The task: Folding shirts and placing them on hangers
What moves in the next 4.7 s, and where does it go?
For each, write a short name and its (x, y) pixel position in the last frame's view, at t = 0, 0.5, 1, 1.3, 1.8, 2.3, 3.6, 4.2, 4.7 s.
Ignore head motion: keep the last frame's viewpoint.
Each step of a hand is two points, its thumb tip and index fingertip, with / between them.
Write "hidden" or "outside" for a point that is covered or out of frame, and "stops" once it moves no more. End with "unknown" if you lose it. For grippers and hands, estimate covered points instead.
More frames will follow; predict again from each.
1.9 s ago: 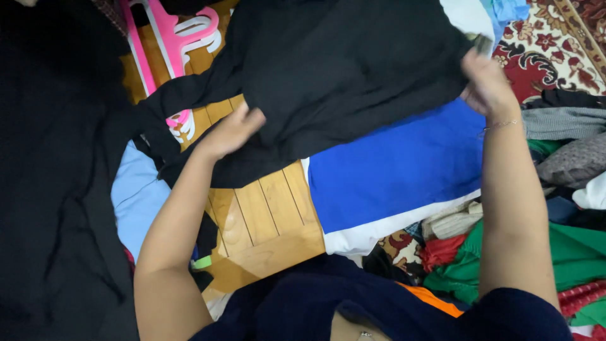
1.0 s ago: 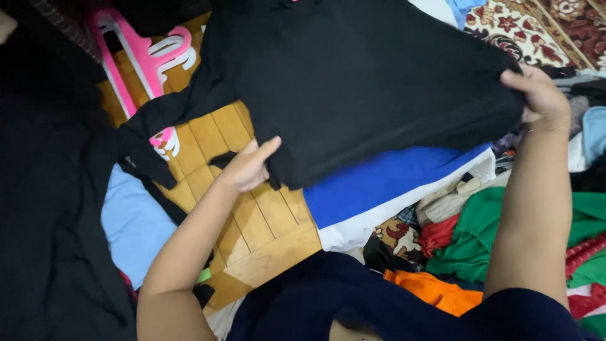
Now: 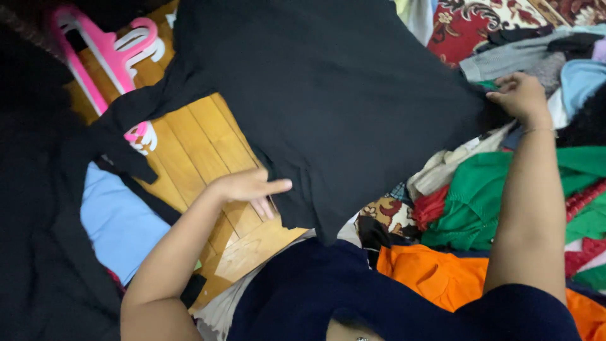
black long-sleeved shirt: (327, 99) (336, 85) (352, 107) (341, 104) (338, 76) (344, 70) (343, 79) (342, 88) (341, 90)
left hand: (291, 186)/(288, 195) (308, 198)/(296, 193) (319, 201)/(321, 203) (270, 171)/(274, 174) (126, 150)/(122, 144) (133, 133)/(136, 144) (298, 73)/(273, 52) (296, 80)/(283, 56) (298, 80)/(285, 58)
right hand: (487, 95)/(495, 85) (324, 118)/(315, 96) (295, 139)/(285, 121) (269, 150)/(258, 124) (221, 106)/(225, 71) (221, 102)/(220, 72) (368, 26)/(373, 12) (443, 34)/(463, 15) (410, 66)/(404, 53)

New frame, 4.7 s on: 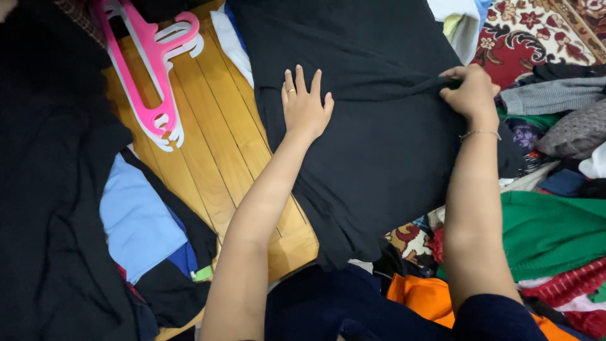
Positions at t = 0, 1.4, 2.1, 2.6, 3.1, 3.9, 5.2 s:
black long-sleeved shirt: (365, 104) (366, 77) stops
black shirt with cat pocket: (52, 199) (52, 199) (52, 199) (52, 199) (70, 211) (70, 204) (65, 211)
left hand: (328, 93)/(318, 70) (292, 98)/(284, 74) (29, 160)/(11, 145) outside outside outside outside
right hand: (445, 92)/(440, 78) (303, 80)/(315, 53) (95, 154)/(78, 131) (12, 181)/outside outside outside outside

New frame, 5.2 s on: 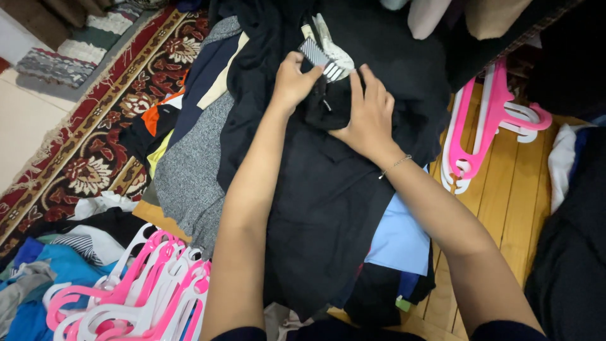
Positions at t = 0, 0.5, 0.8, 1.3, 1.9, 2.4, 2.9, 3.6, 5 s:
black shirt with cat pocket: (327, 152) (322, 170) (325, 176) (330, 185) (376, 211) (491, 249) (478, 256) (498, 247) (483, 246)
left hand: (322, 66)/(309, 59) (288, 70)/(319, 42) (312, 105)/(331, 54) (303, 125)/(305, 117) (363, 151)/(351, 129) (470, 183)/(463, 165) (456, 138)/(435, 146) (437, 112)/(435, 104) (415, 124)/(411, 91)
right hand: (326, 127)/(352, 73) (369, 169)/(354, 142) (368, 189)/(381, 149) (415, 210)/(411, 202) (497, 252)/(516, 261) outside outside outside outside

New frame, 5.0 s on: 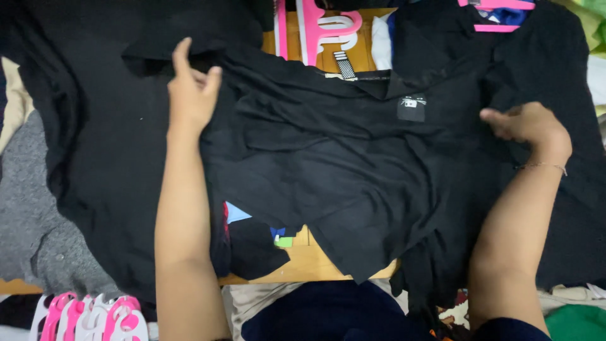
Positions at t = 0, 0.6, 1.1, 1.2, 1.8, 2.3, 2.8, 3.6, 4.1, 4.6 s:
black shirt with cat pocket: (346, 156) (343, 156) (339, 144) (339, 146) (339, 127) (344, 91) (351, 130) (342, 171) (331, 172) (327, 172)
pink plastic hanger: (305, 24) (305, 24) (305, 24) (305, 24) (305, 24) (305, 24) (305, 24) (305, 24) (305, 24) (312, 38)
left hand: (216, 71)/(189, 40) (236, 67)/(214, 41) (187, 58)/(194, 41) (214, 75)/(208, 48) (191, 45)/(194, 40) (137, 9)/(139, 11) (177, 126)/(187, 124) (301, 86)/(301, 69) (304, 108)/(299, 109) (298, 103)/(293, 103)
right hand: (482, 111)/(499, 137) (483, 92)/(502, 104) (527, 67)/(557, 65) (495, 94)/(501, 77) (528, 63)/(528, 61) (580, 69)/(581, 62) (553, 128)/(545, 129) (368, 112)/(364, 108) (323, 109)/(322, 91) (323, 100)/(324, 96)

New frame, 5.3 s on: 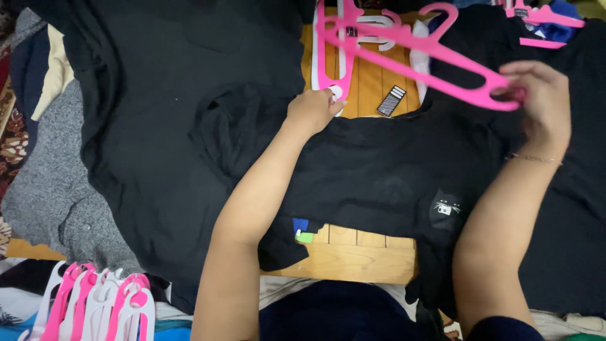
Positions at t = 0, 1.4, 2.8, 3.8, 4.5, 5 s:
black shirt with cat pocket: (355, 175) (359, 173) (363, 172) (361, 172) (364, 166) (362, 166)
pink plastic hanger: (421, 57) (429, 80) (391, 89) (379, 95) (373, 85) (362, 75)
left hand: (343, 100)/(329, 107) (318, 97)/(325, 90) (338, 79)/(348, 63) (336, 70)/(341, 58) (340, 130)/(343, 61) (339, 126)/(334, 55)
right hand: (513, 88)/(501, 71) (487, 124)/(507, 78) (434, 129)/(443, 81) (408, 138)/(419, 87) (402, 123)/(409, 83) (364, 134)/(362, 124)

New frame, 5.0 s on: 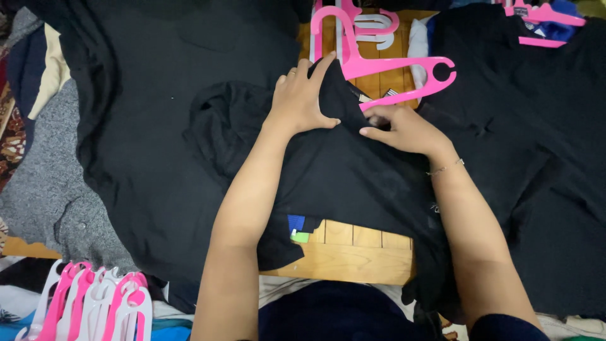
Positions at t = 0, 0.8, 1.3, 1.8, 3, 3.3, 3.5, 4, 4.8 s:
black shirt with cat pocket: (360, 166) (362, 162) (365, 161) (365, 162) (359, 168) (363, 167) (368, 162) (369, 164) (388, 137)
pink plastic hanger: (360, 74) (362, 73) (365, 82) (369, 92) (382, 104) (406, 94) (415, 83) (409, 80) (400, 37)
left hand: (337, 125)/(332, 53) (339, 124)/(333, 51) (334, 86)/(322, 63) (335, 88)/(318, 84) (346, 91)/(333, 91) (338, 87)/(321, 73) (346, 110)/(335, 63) (341, 115)/(350, 64) (337, 99)/(319, 41)
right hand: (362, 133)/(360, 123) (425, 123)/(438, 119) (449, 119)/(453, 110) (451, 115)/(451, 99) (388, 120)/(393, 105) (420, 110)/(424, 91) (428, 100)/(433, 77) (423, 96)/(427, 76) (492, 170)/(490, 147)

